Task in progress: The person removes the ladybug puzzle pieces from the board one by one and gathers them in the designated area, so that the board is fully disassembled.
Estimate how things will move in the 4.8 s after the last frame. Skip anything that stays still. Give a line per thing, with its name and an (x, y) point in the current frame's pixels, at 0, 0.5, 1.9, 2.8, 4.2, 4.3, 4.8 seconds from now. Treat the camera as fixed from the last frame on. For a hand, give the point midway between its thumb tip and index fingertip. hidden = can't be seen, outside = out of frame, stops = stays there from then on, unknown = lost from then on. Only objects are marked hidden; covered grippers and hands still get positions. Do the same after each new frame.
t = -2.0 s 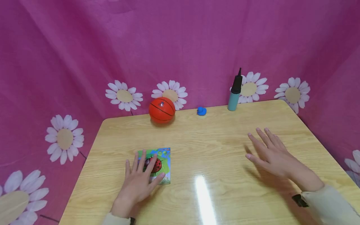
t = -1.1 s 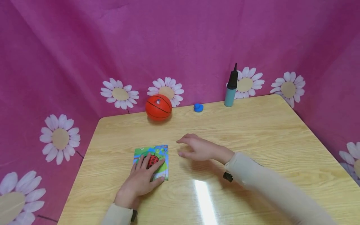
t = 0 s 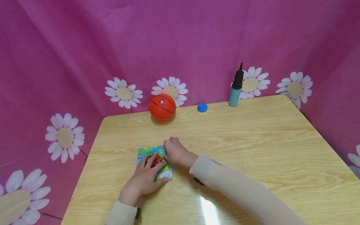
blue and green corner puzzle piece: (163, 152) (162, 151) (184, 144) (232, 135) (235, 136) stops
right hand: (168, 153) (168, 152) (185, 142) (233, 133) (219, 131) (213, 132) (183, 141)

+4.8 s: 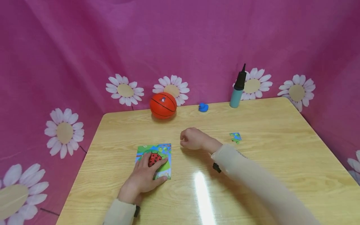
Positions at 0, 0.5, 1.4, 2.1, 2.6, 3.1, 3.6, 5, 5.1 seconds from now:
blue, green and red edge puzzle piece: (155, 151) (155, 151) (153, 151) (155, 150) (152, 152) (159, 145) (194, 139) (216, 141) (216, 141)
right hand: (184, 141) (163, 149) (159, 153) (158, 149) (158, 152) (163, 146) (194, 138) (216, 138) (215, 136)

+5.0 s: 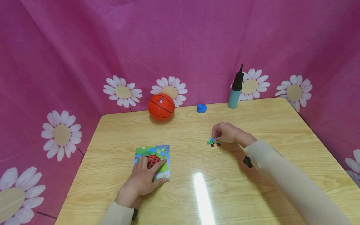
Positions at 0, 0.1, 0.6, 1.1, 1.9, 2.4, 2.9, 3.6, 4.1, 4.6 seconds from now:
green corner puzzle piece with blue stripe: (142, 153) (142, 153) (142, 153) (142, 153) (140, 155) (143, 155) (143, 154) (147, 149) (184, 143) (196, 143)
left hand: (169, 167) (169, 167) (166, 168) (163, 169) (160, 171) (158, 172) stops
right hand: (215, 138) (213, 137) (189, 138) (152, 154) (147, 153) (147, 155) (146, 153) (153, 147) (186, 139) (198, 140)

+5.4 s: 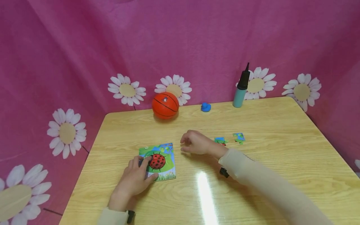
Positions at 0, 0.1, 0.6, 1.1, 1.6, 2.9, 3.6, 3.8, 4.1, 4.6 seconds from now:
red and light green edge puzzle piece: (166, 161) (166, 161) (166, 161) (165, 160) (164, 160) (242, 154) stops
left hand: (158, 163) (160, 165) (166, 176) (169, 178) (168, 178) (167, 177) (167, 176) (167, 174) (162, 169) (153, 166)
right hand: (184, 145) (178, 149) (169, 158) (169, 159) (169, 157) (242, 152) (244, 151) (240, 150) (229, 148) (192, 155)

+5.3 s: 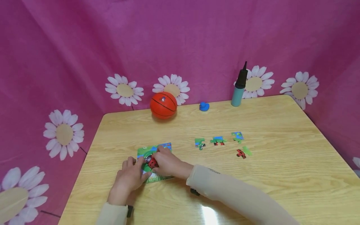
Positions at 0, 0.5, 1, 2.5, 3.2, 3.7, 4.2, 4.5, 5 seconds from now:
red black-spotted puzzle piece: (153, 162) (153, 160) (153, 160) (219, 158) (224, 158) stops
right hand: (157, 165) (156, 159) (156, 159) (218, 153) (222, 150) (199, 147) (167, 152) (156, 162) (153, 163)

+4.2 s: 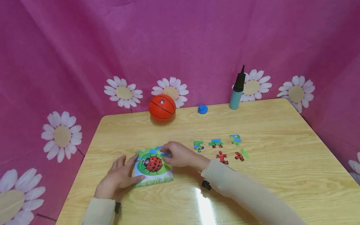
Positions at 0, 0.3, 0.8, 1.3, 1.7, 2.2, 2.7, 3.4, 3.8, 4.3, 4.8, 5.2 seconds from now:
green puzzle piece with ladybug face: (143, 166) (143, 166) (143, 166) (143, 164) (153, 162) (189, 161) (197, 161) (199, 160) stops
left hand: (145, 163) (146, 163) (145, 162) (147, 162) (146, 163) (146, 162) (146, 162) (146, 162) (146, 163) (153, 162) stops
right hand: (166, 154) (155, 164) (151, 165) (149, 163) (157, 158) (189, 156) (198, 156) (177, 156) (164, 171) (166, 172) (167, 170) (169, 167)

